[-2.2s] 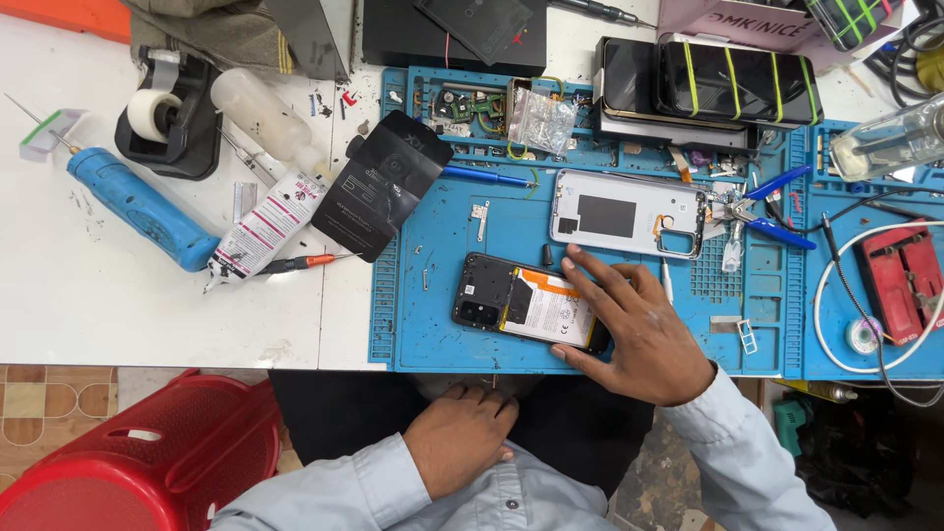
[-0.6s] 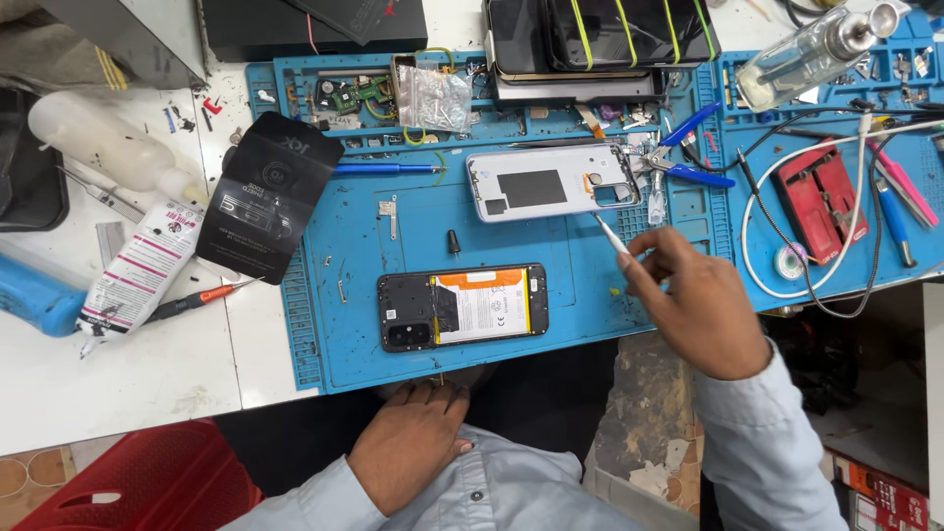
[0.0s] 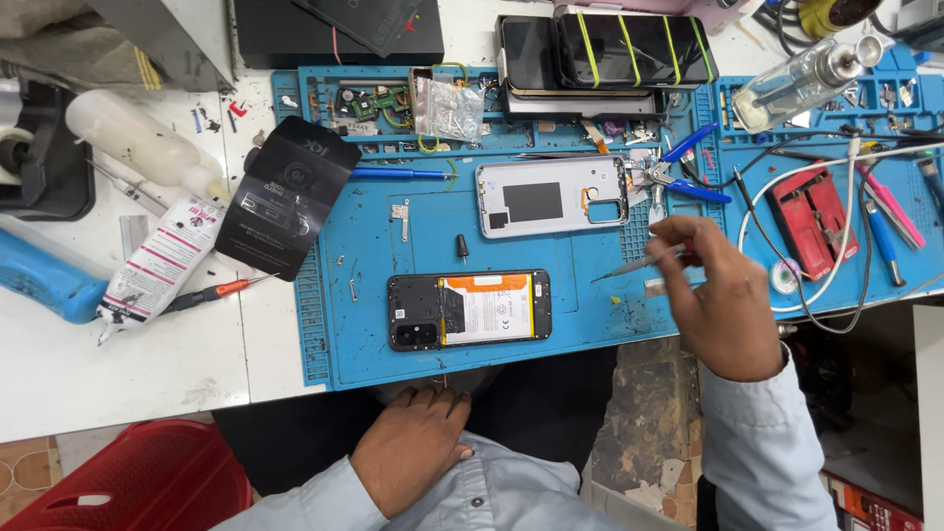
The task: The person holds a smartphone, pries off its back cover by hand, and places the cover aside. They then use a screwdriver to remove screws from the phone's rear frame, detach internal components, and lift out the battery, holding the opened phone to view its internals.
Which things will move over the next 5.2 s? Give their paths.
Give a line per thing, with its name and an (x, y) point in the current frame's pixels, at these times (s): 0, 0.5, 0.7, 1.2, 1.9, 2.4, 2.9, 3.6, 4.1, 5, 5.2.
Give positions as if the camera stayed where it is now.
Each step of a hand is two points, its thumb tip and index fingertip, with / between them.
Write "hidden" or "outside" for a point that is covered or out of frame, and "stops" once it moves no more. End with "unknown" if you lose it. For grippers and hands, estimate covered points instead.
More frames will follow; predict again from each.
silver screwdriver with red cap: (643, 263) (549, 257) (488, 269) (484, 274) (466, 276) (460, 272) (471, 267) (487, 259) (492, 259) (510, 254) (510, 248)
left hand: (472, 454)/(460, 401) (426, 369)/(405, 304) (441, 369)/(421, 302) (444, 371)/(424, 304) (443, 370)/(422, 299) (438, 362)/(419, 293) (418, 350)/(397, 281) (414, 344)/(418, 296) (418, 348)/(409, 295) (446, 358)/(421, 291) (436, 343)/(413, 291)
right hand: (653, 247)/(664, 228) (530, 270)/(563, 218) (473, 280)/(484, 234) (469, 286)/(480, 242) (463, 287)/(480, 258) (454, 295)/(478, 267) (463, 297)/(466, 281) (482, 274)/(498, 242) (489, 272)/(496, 242) (498, 261)/(519, 222) (501, 259)/(524, 208)

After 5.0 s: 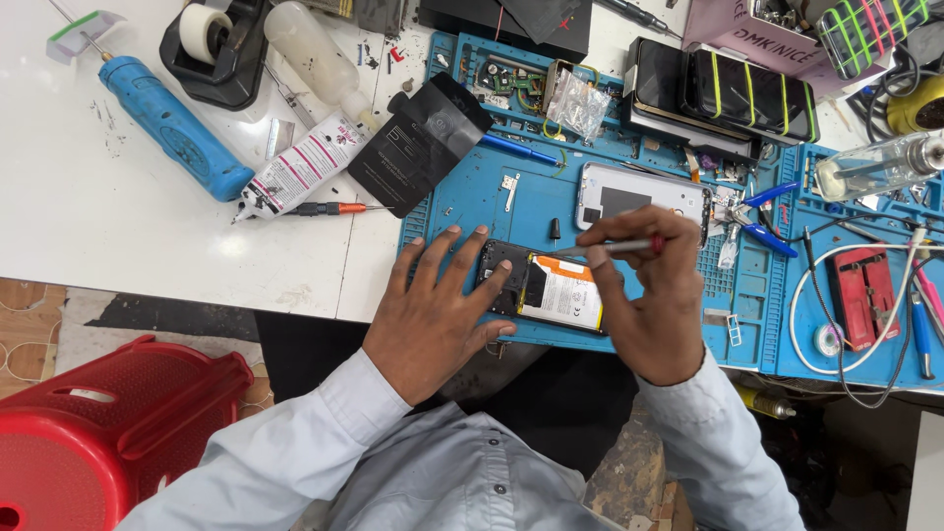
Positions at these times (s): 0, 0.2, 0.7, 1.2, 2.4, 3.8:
silver screwdriver with red cap: (609, 248) (607, 243) (567, 284) (552, 303) hidden (534, 310)
left hand: (509, 334)/(502, 267) (505, 317)/(496, 265) (458, 286)/(458, 268) (443, 280)/(454, 261) (472, 298)/(444, 277) (441, 272)/(452, 288)
right hand: (593, 252)/(629, 220) (596, 252)/(632, 210) (555, 289)/(578, 251) (535, 313)/(551, 281) (522, 342)/(528, 315) (520, 325)/(555, 308)

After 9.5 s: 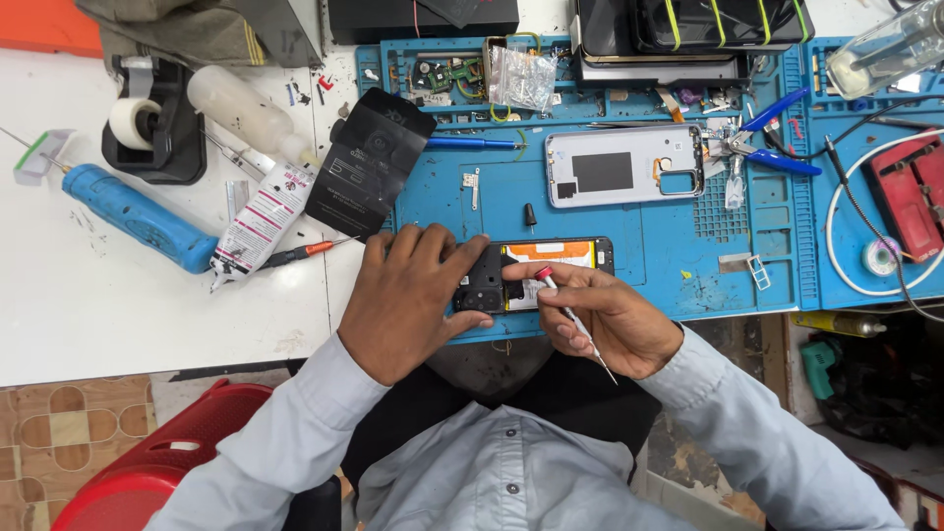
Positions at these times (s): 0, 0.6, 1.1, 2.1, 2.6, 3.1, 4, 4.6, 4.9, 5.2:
opened black smartphone with exposed battery: (534, 270) (522, 276) (511, 284) (519, 284) (523, 263) (520, 270) (522, 272) (520, 267) (514, 278) (511, 276)
silver screwdriver with red cap: (578, 326) (609, 284) (558, 256) (522, 270) hidden hidden hidden hidden hidden hidden
left hand: (484, 331)/(480, 238) (487, 330)/(479, 239) (500, 330)/(464, 227) (478, 325)/(445, 224) (481, 322)/(447, 219) stops
right hand: (549, 288)/(509, 276) (606, 235)/(587, 215) (524, 249)/(556, 241) (478, 273)/(505, 260) (491, 294)/(503, 283) (495, 288)/(510, 268) (499, 294)/(505, 275) (493, 298)/(487, 284) (480, 291)/(491, 277) (490, 292)/(494, 268)

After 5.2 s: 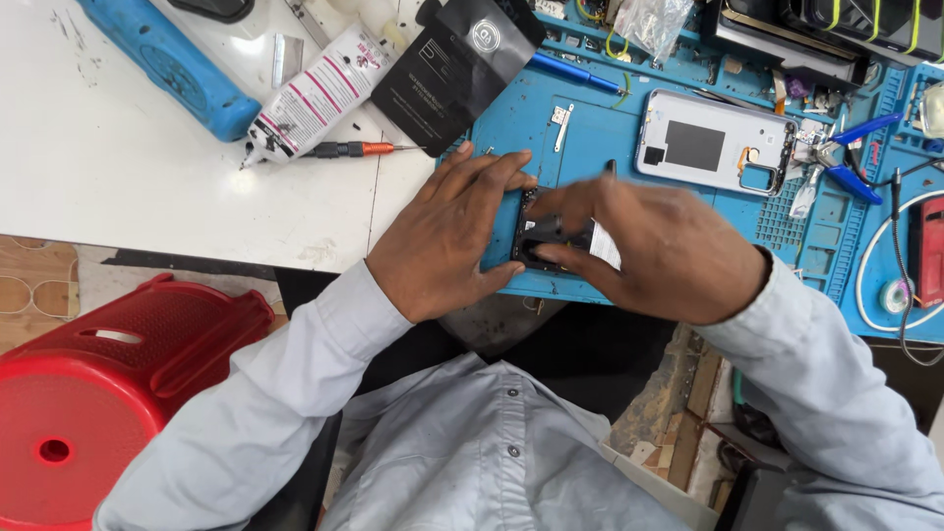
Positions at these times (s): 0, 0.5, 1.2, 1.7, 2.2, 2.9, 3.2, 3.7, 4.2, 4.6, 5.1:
opened black smartphone with exposed battery: (587, 236) (592, 240) (593, 239) (591, 237) (596, 237) (587, 240) (584, 239) (573, 243) (570, 252) (580, 265) (584, 273)
silver screwdriver with red cap: hidden hidden hidden (576, 223) (610, 212) (639, 254) (618, 259) (635, 232) (638, 239) (641, 253) (645, 263)
black plastic motherboard cover: (543, 230) (543, 230) (543, 230) (543, 230) (543, 230) (547, 232) (544, 236) (495, 217) (470, 207) (487, 202) (492, 222)
left hand: (517, 273)/(524, 153) (518, 272)/(525, 150) (515, 269)/(524, 149) (515, 270)/(525, 151) (515, 255)/(518, 209) (537, 286)/(547, 186) (533, 287)/(545, 194) (489, 274)/(480, 173) (465, 274)/(447, 155) (476, 282)/(457, 171) (484, 298)/(481, 196)
right hand: (557, 248)/(578, 222) (549, 246)/(568, 220) (549, 240)/(572, 207) (554, 237)/(575, 199) (590, 227)/(625, 182) (603, 247)/(604, 216) (578, 261)/(581, 229) (611, 237)/(589, 229) (620, 249)/(599, 239) (626, 271)/(607, 257) (631, 286)/(614, 274)

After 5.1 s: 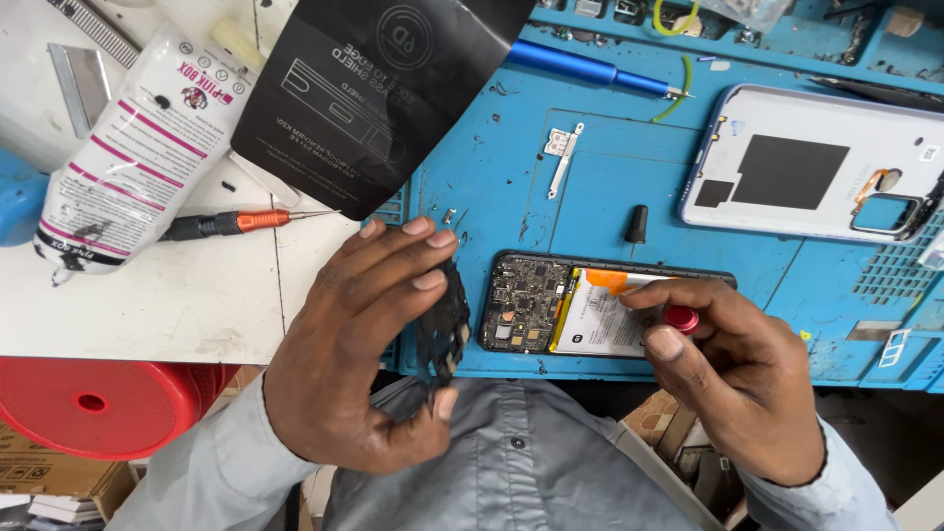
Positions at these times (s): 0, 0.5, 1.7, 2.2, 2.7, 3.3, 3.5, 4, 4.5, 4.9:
opened black smartphone with exposed battery: (597, 307) (598, 305) (603, 306) (598, 304) (605, 322) (594, 450) (571, 473) (565, 530) stops
silver screwdriver with red cap: (680, 319) (679, 318) (768, 281) stops
black plastic motherboard cover: (441, 320) (445, 300) (421, 279) (422, 257) (425, 246) (416, 261) stops
left hand: (445, 383)/(426, 277) (441, 358)/(432, 253) (418, 297)/(389, 236) (424, 286)/(380, 228) (430, 283)/(395, 243) (585, 504)/(599, 435) (562, 518)/(579, 461) outside/(563, 491) outside/(553, 491) outside/(557, 489)
right hand: (656, 334)/(639, 303) (657, 333)/(640, 304) (724, 286)/(737, 227) (601, 371)/(642, 252) (629, 361)/(662, 324) (649, 473)/(653, 394) (647, 441)/(637, 384) (675, 453)/(634, 431) (670, 457)/(629, 441) (672, 462)/(628, 445)

